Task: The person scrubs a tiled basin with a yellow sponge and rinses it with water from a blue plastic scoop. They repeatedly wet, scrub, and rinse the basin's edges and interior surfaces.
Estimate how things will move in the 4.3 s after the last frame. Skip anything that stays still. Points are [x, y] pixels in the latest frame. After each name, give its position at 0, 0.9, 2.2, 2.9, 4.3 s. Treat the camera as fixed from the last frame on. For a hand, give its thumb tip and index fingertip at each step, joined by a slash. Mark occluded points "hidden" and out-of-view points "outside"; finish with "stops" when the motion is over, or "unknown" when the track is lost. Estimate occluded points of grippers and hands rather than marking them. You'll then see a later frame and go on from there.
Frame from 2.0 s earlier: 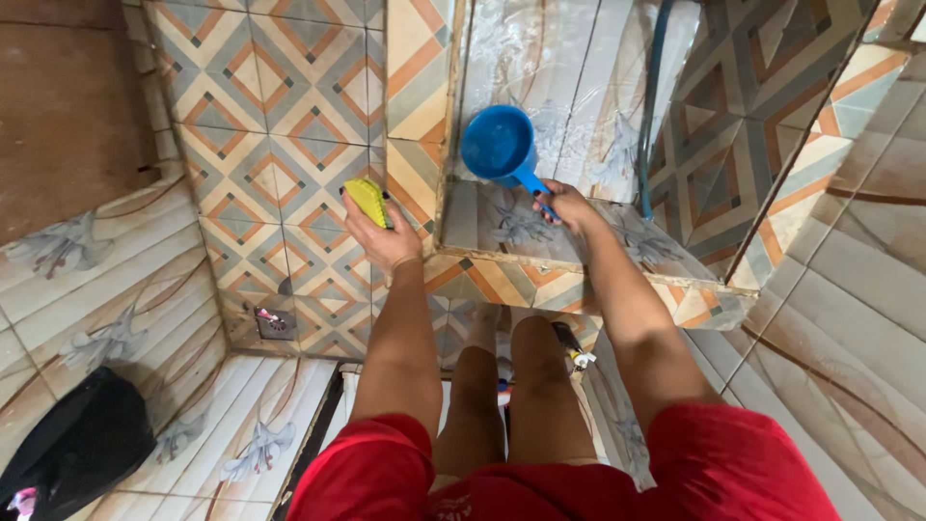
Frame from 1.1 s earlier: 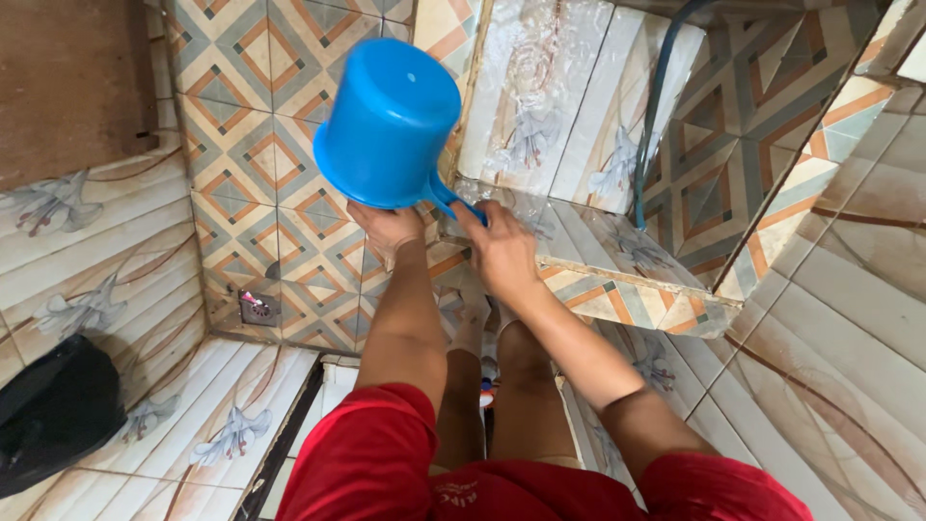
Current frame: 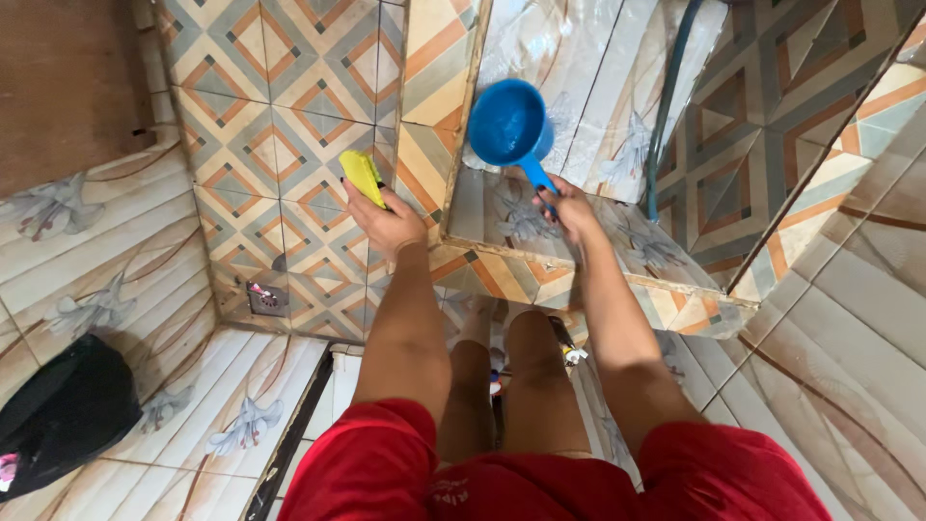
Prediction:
blue plastic scoop: [511, 126] [420, 94] [554, 96] [407, 62] [583, 44]
right hand: [539, 190]/[535, 174] [502, 218]/[479, 188] [555, 206]/[565, 175] [493, 199]/[470, 161] [569, 178]/[585, 143]

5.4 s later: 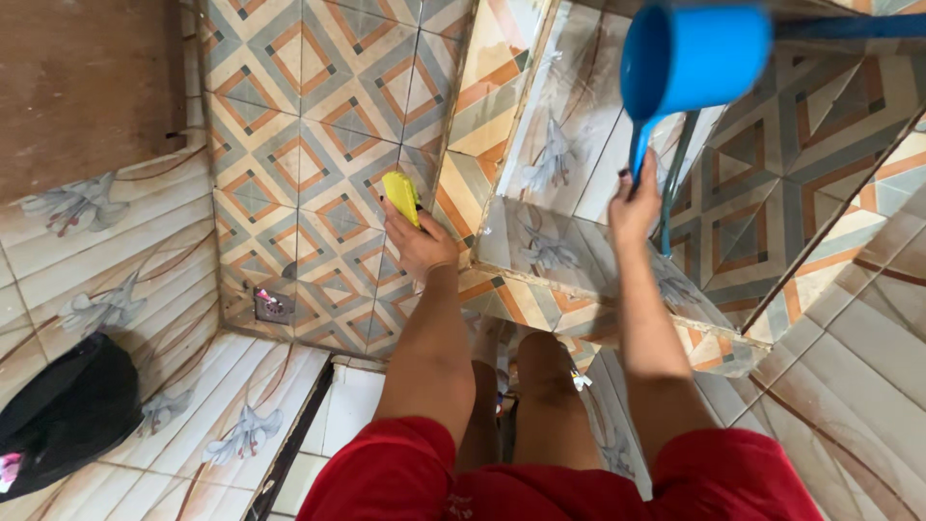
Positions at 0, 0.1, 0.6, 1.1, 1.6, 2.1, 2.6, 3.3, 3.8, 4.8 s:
blue plastic scoop: [689, 61] [650, 108] [531, 169] [583, 126] [496, 62] [638, 101] [530, 177] [590, 99] [440, 75] [607, 150]
yellow scrub brush: [401, 197] [401, 196] [401, 195] [401, 194] [401, 196] [399, 196] [398, 199] [411, 193] [406, 190] [440, 208]
left hand: [419, 211]/[382, 198] [419, 211]/[381, 197] [419, 212]/[380, 196] [419, 210]/[380, 196] [419, 211]/[381, 196] [418, 210]/[381, 196] [419, 216]/[381, 202] [428, 207]/[391, 194] [422, 200]/[384, 187] [459, 222]/[422, 194]
right hand: [625, 172]/[644, 142] [635, 185]/[647, 157] [549, 228]/[550, 215] [583, 239]/[596, 205] [538, 199]/[528, 163] [635, 188]/[641, 158] [543, 227]/[538, 210] [553, 249]/[562, 217] [507, 215]/[492, 178] [661, 248]/[681, 226]

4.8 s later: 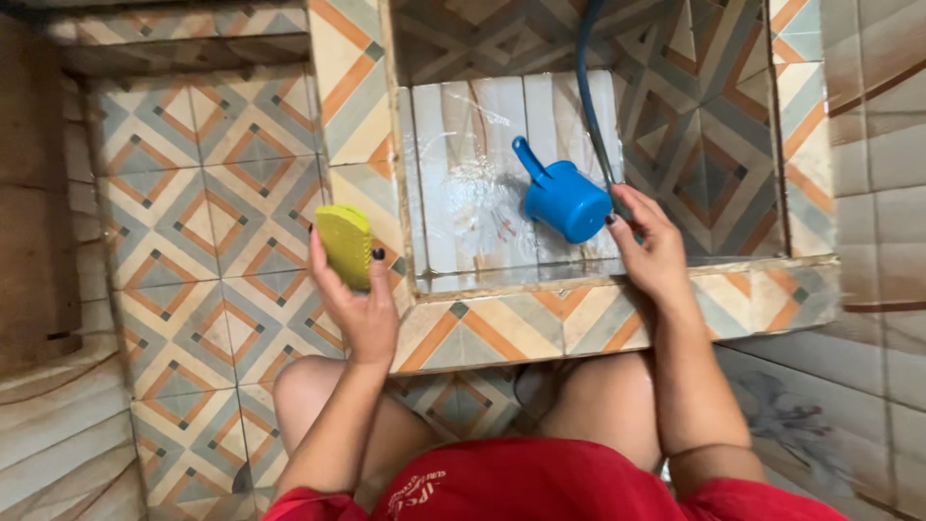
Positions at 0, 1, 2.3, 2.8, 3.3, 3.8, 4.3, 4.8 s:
yellow scrub brush: [344, 246] [393, 151] [325, 28] [322, 32] outside outside outside outside
left hand: [375, 260]/[315, 231] [362, 213]/[330, 184] [350, 177]/[320, 149] [328, 82]/[304, 69] [336, 73]/[301, 58] stops
right hand: [616, 215]/[619, 182] [416, 191]/[415, 170] [361, 72]/[340, 45] [356, 69]/[330, 44] outside outside outside outside

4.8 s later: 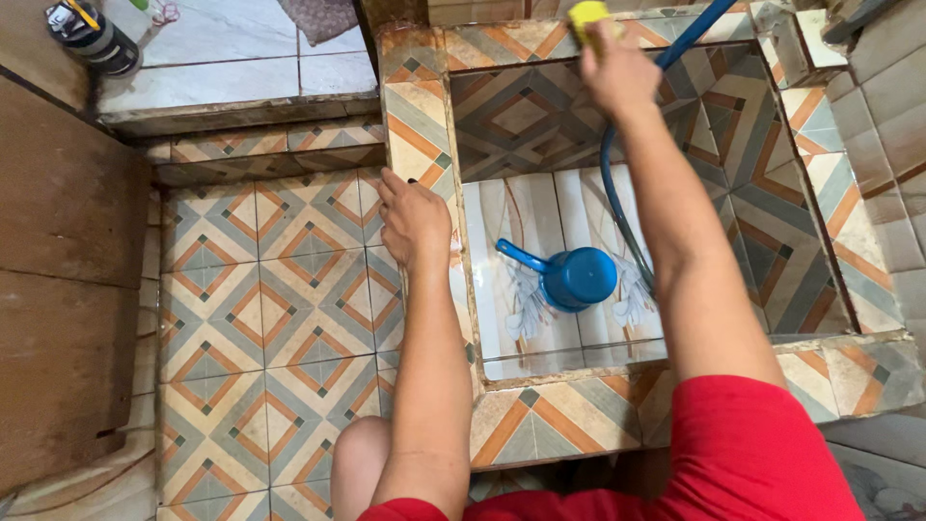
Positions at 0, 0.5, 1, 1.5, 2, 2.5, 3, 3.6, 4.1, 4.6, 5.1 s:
yellow scrub brush: [590, 25] [468, 59] [511, 72] [661, 50] [666, 31] [537, 34] [412, 77] [397, 65] [401, 47] [434, 83] [454, 119]
right hand: [588, 55]/[597, 32] [473, 100]/[466, 73] [510, 102]/[503, 84] [630, 76]/[655, 51] [647, 50]/[660, 25] [534, 68]/[533, 35] [417, 110]/[405, 78] [409, 98]/[390, 71] [405, 76]/[389, 41] [442, 118]/[431, 75] [471, 156]/[465, 122]

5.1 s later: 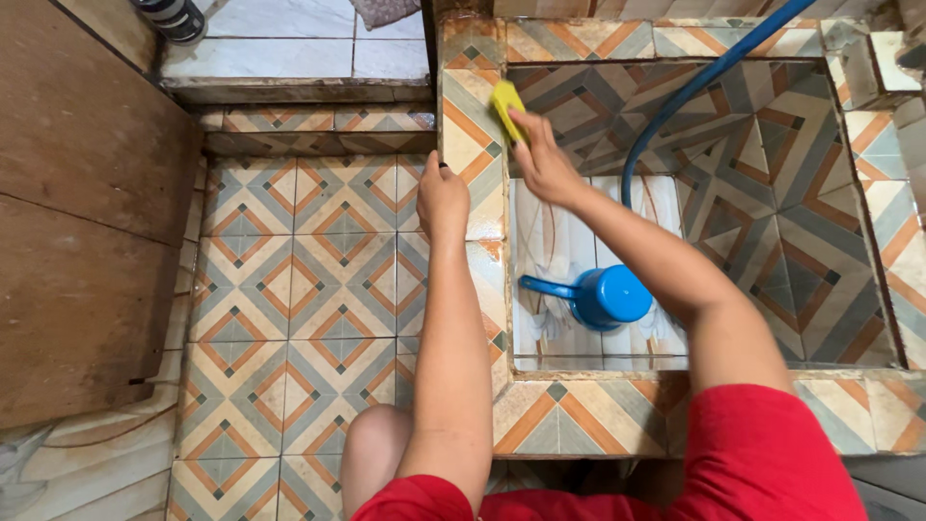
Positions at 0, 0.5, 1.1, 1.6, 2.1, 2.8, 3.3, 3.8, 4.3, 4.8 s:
yellow scrub brush: [508, 110] [517, 182] [440, 95] [603, 24] [573, 27] [672, 38] [581, 57] [631, 47] [689, 54] [539, 44]
right hand: [519, 148]/[518, 114] [521, 213]/[519, 175] [456, 134]/[438, 107] [588, 52]/[594, 26] [570, 57]/[576, 33] [661, 72]/[669, 43] [575, 92]/[583, 62] [607, 77]/[622, 41] [663, 77]/[684, 47] [540, 79]/[541, 54]

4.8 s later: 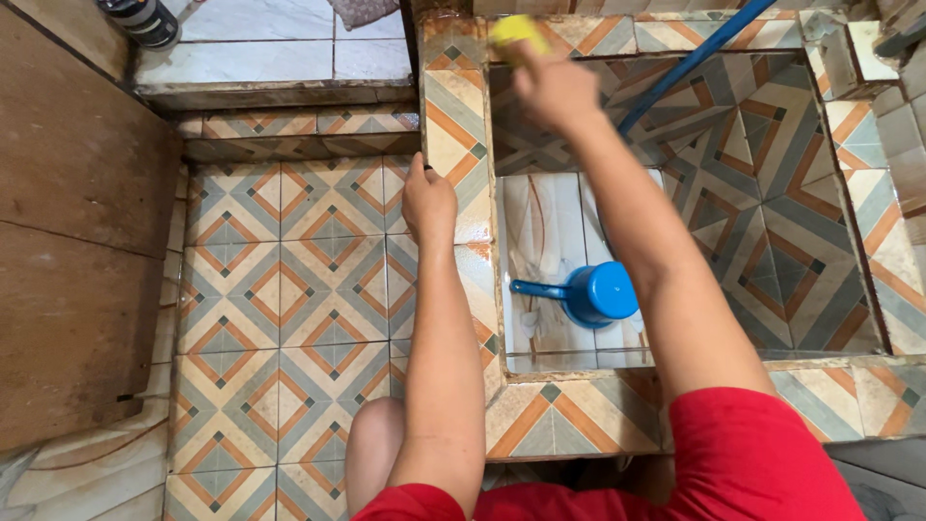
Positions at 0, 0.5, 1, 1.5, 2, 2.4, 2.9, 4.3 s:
yellow scrub brush: [517, 38] [480, 40] [655, 27] [738, 29] [571, 43] [594, 43] [666, 38] [440, 36]
right hand: [520, 73]/[519, 48] [480, 73]/[479, 46] [630, 50]/[652, 25] [711, 52]/[738, 25] [565, 85]/[565, 53] [574, 80]/[582, 40] [642, 65]/[664, 27] [440, 67]/[441, 42]

